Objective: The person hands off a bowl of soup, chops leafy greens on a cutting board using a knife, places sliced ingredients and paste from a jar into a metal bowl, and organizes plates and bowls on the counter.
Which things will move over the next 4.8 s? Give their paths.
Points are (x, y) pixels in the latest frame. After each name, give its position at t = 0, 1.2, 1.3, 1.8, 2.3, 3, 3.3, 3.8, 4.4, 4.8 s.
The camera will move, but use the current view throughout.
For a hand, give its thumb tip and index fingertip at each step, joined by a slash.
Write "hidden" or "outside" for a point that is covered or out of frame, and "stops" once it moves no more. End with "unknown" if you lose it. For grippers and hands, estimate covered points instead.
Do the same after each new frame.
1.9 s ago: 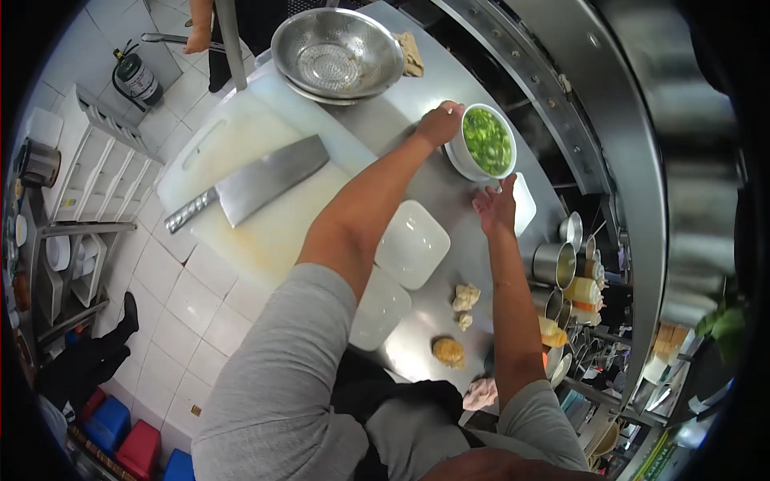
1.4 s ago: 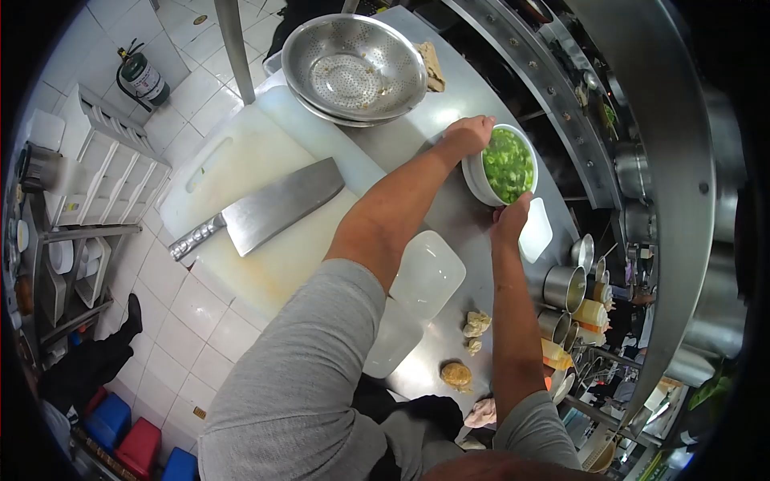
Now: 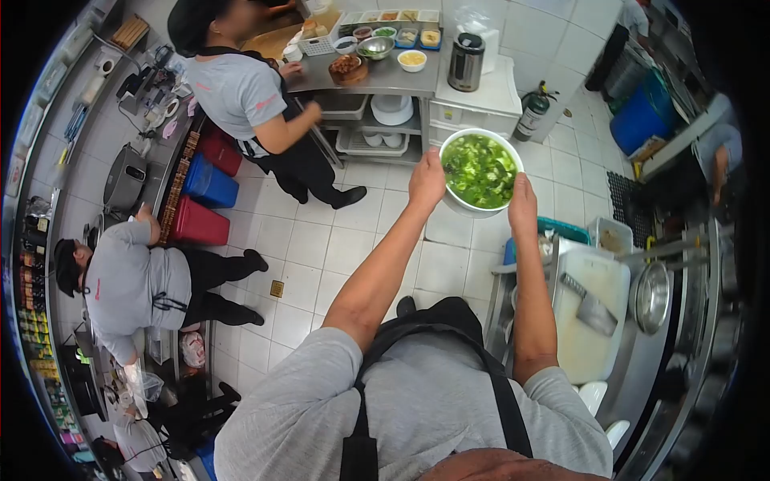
white bowl of green vegetable soup: (479, 171) (420, 76) (417, 75) (398, 75) (365, 70) (357, 67) (360, 67) (360, 67) hidden hidden
left hand: (432, 147)/(438, 154) (384, 80)/(393, 90) (382, 81)/(391, 90) (365, 78)/(374, 86) (335, 76)/(343, 82) (326, 71)/(331, 79) (324, 75)/(324, 80) (475, 264)/(475, 266) (506, 420)/(501, 418) (556, 463)/(574, 450)
right hand: (521, 175)/(516, 173) (448, 73)/(450, 77) (444, 72)/(447, 77) (423, 68)/(427, 73) (387, 58)/(392, 63) (374, 52)/(384, 58) (401, 93)/(403, 104) (503, 244)/(492, 252) (516, 461)/(512, 439) outside/(504, 479)

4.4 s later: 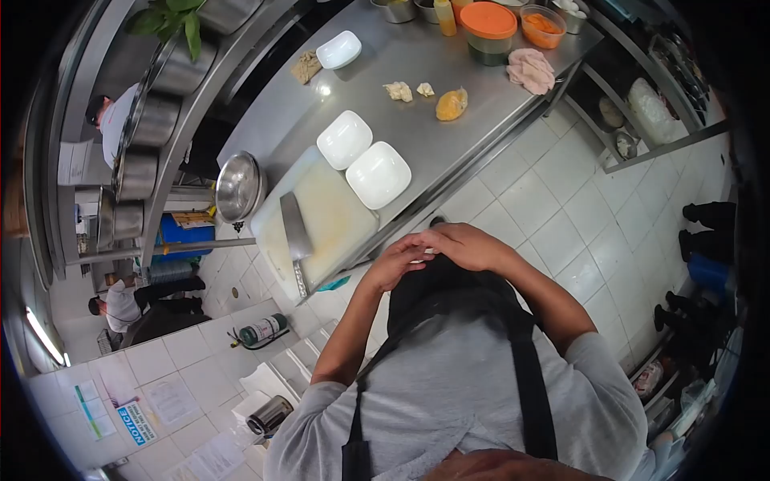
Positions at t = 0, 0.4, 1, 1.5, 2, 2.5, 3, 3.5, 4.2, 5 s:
bunch of pale food pieces: (398, 91) (398, 91) (425, 84) (416, 88) (409, 90) (413, 77) (417, 33) (227, 97) stops
small metal bowl: hidden hidden hidden hidden hidden hidden (575, 95) (453, 40) (329, 138) (274, 128)
left hand: (421, 245)/(428, 238) (407, 91)/(381, 85) (446, 87)/(428, 72) (433, 87)/(412, 81) (407, 80)/(398, 86) (415, 72)/(398, 77) (409, 40)/(399, 40) (364, 89)/(346, 86) (322, 200)/(327, 194) (278, 151)/(276, 158)
right hand: (425, 234)/(421, 241) (471, 137)/(471, 150) (567, 132)/(560, 142) (547, 71)/(552, 70) (552, 63)/(556, 65) (559, 57)/(560, 60) (586, 116)/(583, 115) (457, 117)/(454, 115) (422, 85)/(416, 83) (400, 95)/(404, 89)

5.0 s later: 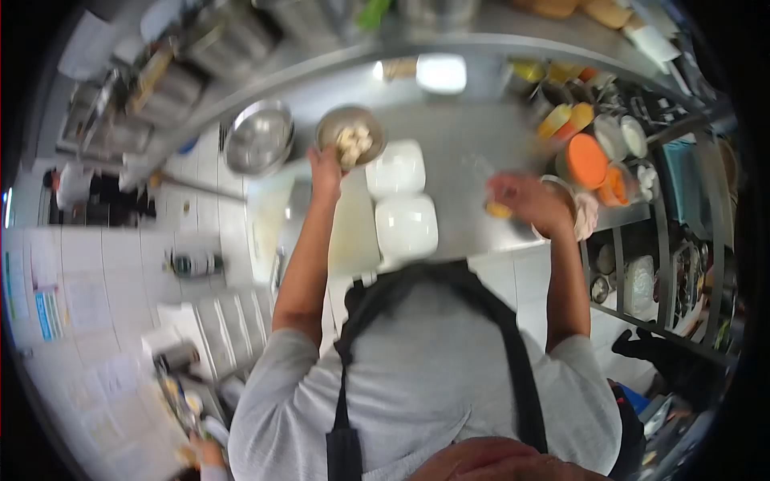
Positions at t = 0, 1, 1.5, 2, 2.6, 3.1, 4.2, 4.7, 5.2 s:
steel cleaver: (292, 226) (292, 226) (292, 226) (292, 226) hidden hidden (291, 221) (313, 217) (309, 221)
small metal bowl: (350, 136) (364, 123) stops
bok choy stalk: hidden hidden hidden hidden outside outside (231, 258) (250, 216) (255, 218)
left hand: (330, 147)/(321, 147) (315, 232)/(317, 226) (330, 236)/(333, 229) (395, 201)/(401, 176) outside outside (245, 252)/(246, 254) (270, 230)/(266, 212) (272, 227)/(273, 214)
right hand: (490, 201)/(492, 190) outside outside unknown

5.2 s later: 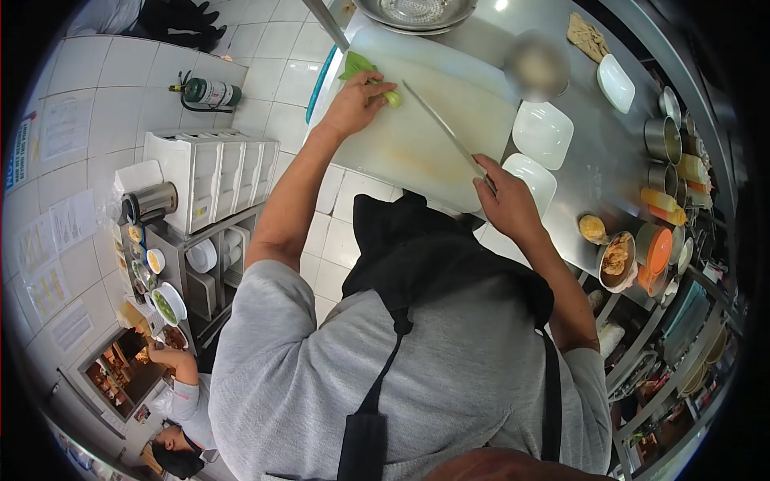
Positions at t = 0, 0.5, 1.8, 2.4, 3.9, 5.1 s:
steel cleaver: (442, 125) (440, 106) (434, 119) stops
bok choy stalk: (368, 78) (364, 88) (546, 71) (532, 62) stops
left hand: (381, 100)/(392, 86) (382, 109)/(386, 86) (487, 149)/(482, 123) (396, 173)/(400, 163) (402, 192)/(404, 185) (522, 66)/(517, 59)
right hand: (478, 183)/(479, 158) (453, 165)/(457, 138) (605, 106)/(600, 97) unknown

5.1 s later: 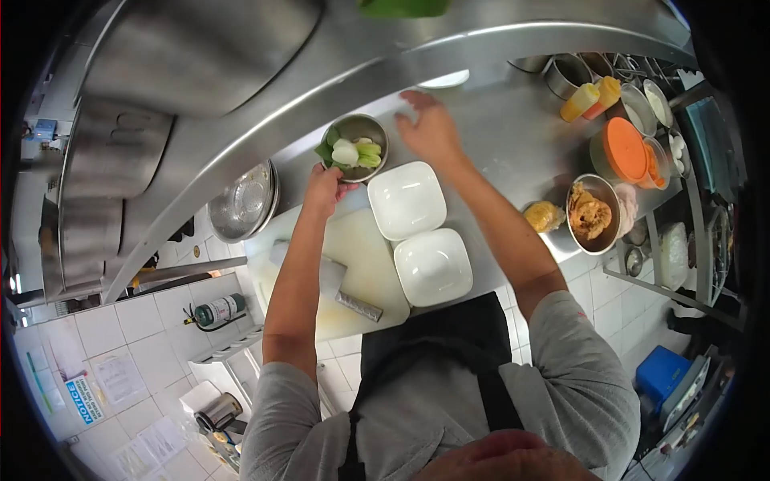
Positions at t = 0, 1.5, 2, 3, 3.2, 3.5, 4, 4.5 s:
small metal bowl: (356, 148) (363, 113) (422, 43) (363, 70) stops
small white rectangular dish: (445, 81) (439, 76) (459, 48) stops
left hand: (339, 170)/(336, 165) (334, 128)/(338, 119) (406, 49)/(409, 46) (419, 139)/(415, 130) (503, 199)/(504, 183) (538, 286)/(548, 260) (517, 277)/(538, 254) (528, 279)/(531, 251)
right hand: (403, 117)/(405, 96) (455, 62)/(462, 55) (467, 109)/(472, 97) (497, 322)/(491, 306) (522, 328)/(524, 315) (524, 292)/(525, 285) (560, 258)/(562, 252) (552, 210)/(557, 205)

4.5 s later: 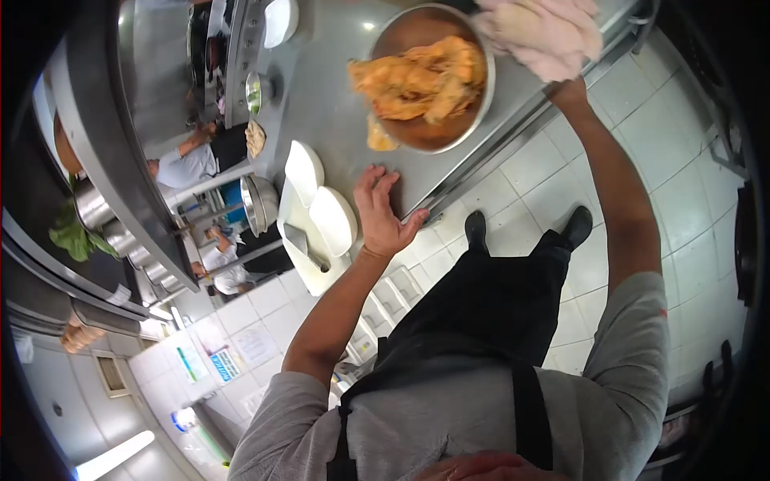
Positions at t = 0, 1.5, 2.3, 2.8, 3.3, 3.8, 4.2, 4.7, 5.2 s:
steel cleaver: (300, 243) (300, 243) (267, 222) (279, 241) (287, 251) (282, 223) (291, 219) stops
plastic bag of yellow paste: (381, 136) (285, 284) (280, 225) (282, 235) (284, 241) (283, 245) (273, 248) (250, 198) (225, 199)
left hand: (429, 209)/(394, 175) (273, 285)/(277, 277) (272, 235)/(278, 234) (276, 247)/(280, 247) (279, 253)/(282, 253) (274, 253)/(274, 248) (272, 258)/(272, 255) (276, 292)/(279, 290) (267, 266)/(268, 262)
right hand: (537, 77)/(544, 65) (274, 147)/(270, 125) (269, 252)/(270, 240) (280, 264)/(282, 255) (286, 272)/(288, 265) (288, 269)/(275, 247) (283, 263)/(268, 249) (253, 198)/(247, 194) (250, 222)/(240, 213)

